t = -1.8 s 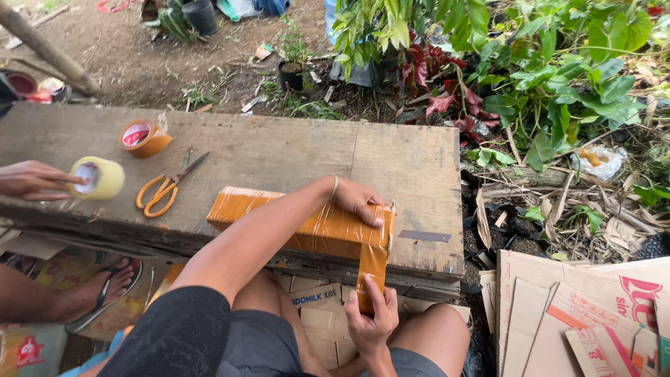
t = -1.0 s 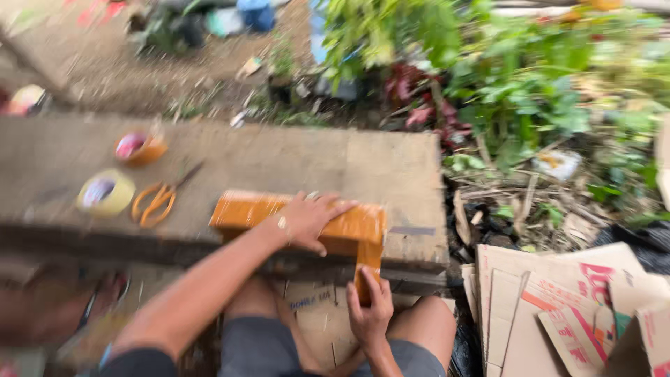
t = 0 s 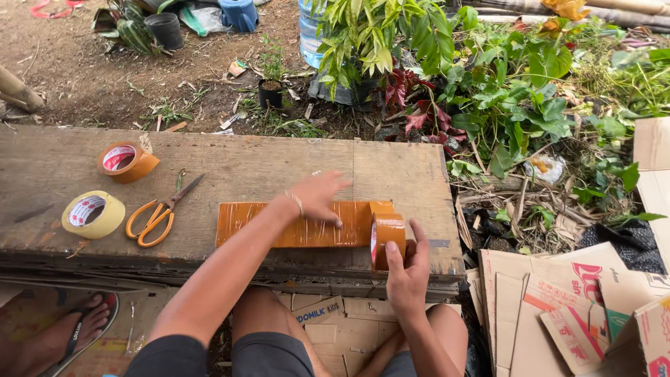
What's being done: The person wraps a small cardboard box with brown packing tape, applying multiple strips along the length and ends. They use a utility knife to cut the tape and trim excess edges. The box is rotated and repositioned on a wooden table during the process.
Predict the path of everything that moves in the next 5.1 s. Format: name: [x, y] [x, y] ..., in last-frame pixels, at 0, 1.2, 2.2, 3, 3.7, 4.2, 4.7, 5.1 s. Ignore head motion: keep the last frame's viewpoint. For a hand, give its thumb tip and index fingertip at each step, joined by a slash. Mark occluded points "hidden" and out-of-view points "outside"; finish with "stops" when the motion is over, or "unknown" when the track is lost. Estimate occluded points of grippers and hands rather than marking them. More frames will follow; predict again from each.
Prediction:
long cardboard box wrapped in brown tape: [306, 225] [309, 225] [313, 218] [367, 249] [339, 241] [317, 235] [317, 232] [318, 228]
brown packing tape roll: [388, 242] [395, 253] [379, 294] hidden hidden [400, 251] [392, 290] [389, 291]
left hand: [340, 231]/[354, 181] [374, 249]/[371, 197] [368, 250]/[370, 194] [402, 241]/[417, 209] unknown
right hand: [393, 246]/[402, 226] [404, 241]/[388, 245] [388, 284]/[374, 287] [374, 258]/[365, 260] unknown

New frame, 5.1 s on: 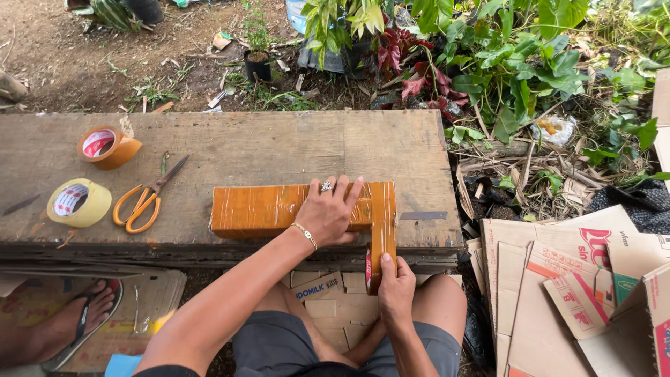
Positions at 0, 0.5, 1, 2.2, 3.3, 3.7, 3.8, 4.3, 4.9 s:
long cardboard box wrapped in brown tape: [301, 209] [304, 221] [308, 215] [307, 205] [304, 229] [305, 211] [306, 207] stops
brown packing tape roll: [380, 271] [382, 272] [391, 244] [384, 266] [389, 263] [387, 232] [390, 229] [394, 238] [378, 282]
left hand: [353, 238]/[358, 177] [354, 242]/[362, 189] [369, 217]/[400, 184] [360, 233]/[359, 174] [366, 235]/[371, 196] [367, 214]/[395, 193] [369, 212]/[399, 180] [376, 236]/[371, 181] [368, 239]/[370, 183]
right hand: [387, 254]/[377, 259] [387, 249]/[375, 251] [394, 222]/[386, 222] [397, 243]/[378, 254] [391, 247]/[384, 246] [394, 219]/[385, 210] [397, 215]/[388, 207] [406, 228]/[388, 232] [386, 267]/[372, 274]

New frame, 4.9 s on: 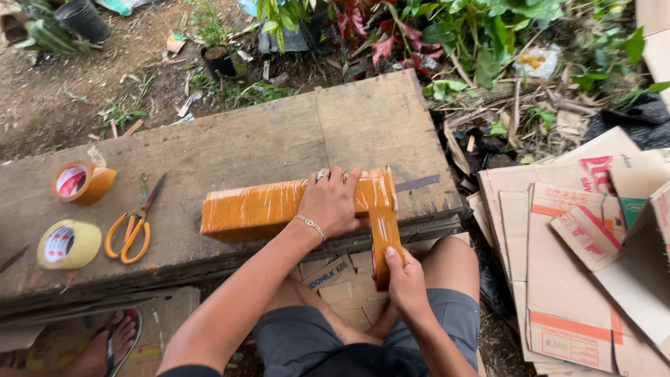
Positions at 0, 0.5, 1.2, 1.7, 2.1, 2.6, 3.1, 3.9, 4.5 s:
long cardboard box wrapped in brown tape: [297, 204] [301, 231] [305, 219] [297, 210] [297, 207] [297, 201] [300, 204] [304, 198] [300, 202]
brown packing tape roll: [386, 264] [396, 249] [392, 210] [384, 197] [393, 241] [389, 253] [386, 218] [391, 250] [384, 264]
left hand: [367, 225]/[357, 169] [363, 220]/[352, 196] [367, 197]/[382, 169] [361, 224]/[341, 162] [362, 219]/[345, 161] [359, 225]/[352, 165] [360, 208]/[359, 156] [365, 219]/[356, 164] [360, 215]/[353, 163]
right hand: [391, 248]/[380, 257] [390, 235]/[386, 241] [393, 199]/[383, 192] [392, 186]/[380, 187] [396, 219]/[388, 227] [391, 235]/[384, 247] [392, 190]/[382, 198] [399, 234]/[387, 241] [388, 245]/[379, 251]

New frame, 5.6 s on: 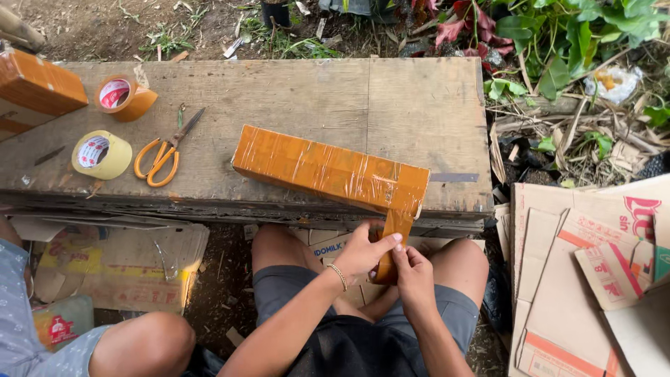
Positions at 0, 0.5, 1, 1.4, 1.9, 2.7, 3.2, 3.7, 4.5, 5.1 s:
brown packing tape roll: [385, 264] [380, 269] [376, 276] [374, 278] [373, 280] [367, 280] [346, 274] [299, 279] [188, 202] [181, 172]
flat gray utility knife blade: [454, 177] [446, 175] [457, 180] [506, 182] [402, 236] [460, 175] [458, 181] stops
left hand: [396, 235]/[386, 227] [395, 240]/[401, 241] [395, 243]/[399, 244] [393, 243]/[397, 243] [391, 244]/[396, 245] [386, 244]/[392, 246] [372, 248]/[376, 250] [322, 247]/[329, 249] [225, 187]/[219, 182] [219, 165]/[219, 155]
right hand: [398, 245]/[387, 252] [464, 186]/[462, 170] [469, 191]/[487, 182] [509, 190]/[515, 189] [438, 254]/[421, 234] [469, 178]/[488, 163] [380, 218]/[412, 164] [386, 215]/[410, 166] [398, 223]/[400, 161] [374, 235]/[370, 151]

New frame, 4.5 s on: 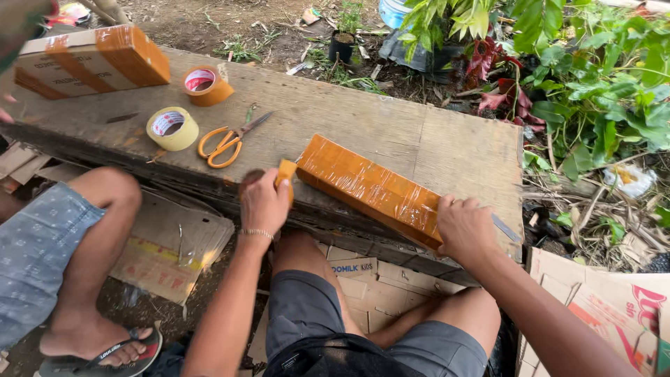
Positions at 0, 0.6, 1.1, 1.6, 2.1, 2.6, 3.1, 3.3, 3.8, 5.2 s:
long cardboard box wrapped in brown tape: [374, 194] [370, 193] [373, 227] [388, 229] [386, 232] [406, 193] [418, 192] [420, 188] [418, 185] [414, 178]
brown packing tape roll: [262, 188] [247, 162] [264, 153] [276, 152] stops
flat gray utility knife blade: [506, 228] [506, 228] [506, 228] [506, 228] [506, 228] [506, 228] [506, 228] [506, 228] [491, 249] [429, 261]
left hand: [282, 185]/[276, 179] [272, 164]/[274, 155] [293, 174]/[282, 142] [389, 290]/[382, 270] [384, 286]/[378, 265] [388, 233]/[362, 220] [398, 277]/[394, 263] [412, 277]/[407, 270] [386, 267]/[386, 250] [390, 262]/[390, 251]
right hand: [437, 254]/[452, 197] [415, 260]/[430, 181] [406, 294]/[433, 224] [407, 287]/[401, 267] [401, 281]/[399, 266] [413, 256]/[416, 239] [446, 248]/[440, 241] [483, 251]/[496, 237] [503, 254]/[515, 241] [443, 286]/[437, 288]

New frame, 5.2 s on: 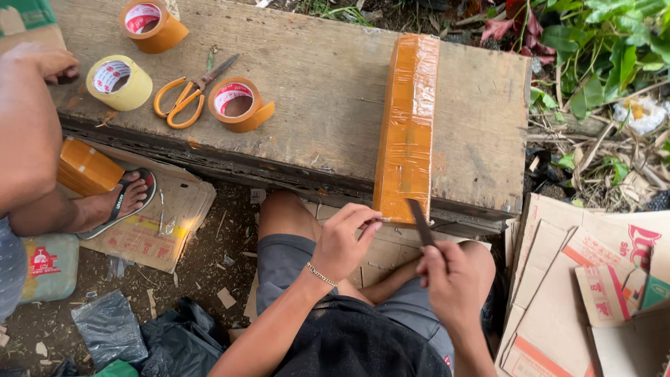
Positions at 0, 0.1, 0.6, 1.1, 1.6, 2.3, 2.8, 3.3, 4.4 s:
flat gray utility knife blade: [421, 223] [400, 216] [364, 199] [376, 205] [379, 209] [372, 207] [372, 227] [367, 213] [455, 227]
left hand: [378, 226]/[378, 214] [376, 223]/[374, 212] [371, 220]/[369, 215] [371, 219]/[369, 217] [367, 220]/[367, 217] [363, 222]/[362, 217] [360, 219]/[359, 215] [358, 221]/[358, 218] [371, 226]/[367, 216]
right hand: [435, 247]/[428, 249] [416, 238]/[411, 243] [385, 210]/[392, 220] [390, 229]/[399, 239] [385, 233]/[386, 242] [372, 232]/[376, 238] [370, 246]/[376, 249] [363, 235]/[369, 236] [438, 248]/[426, 244]

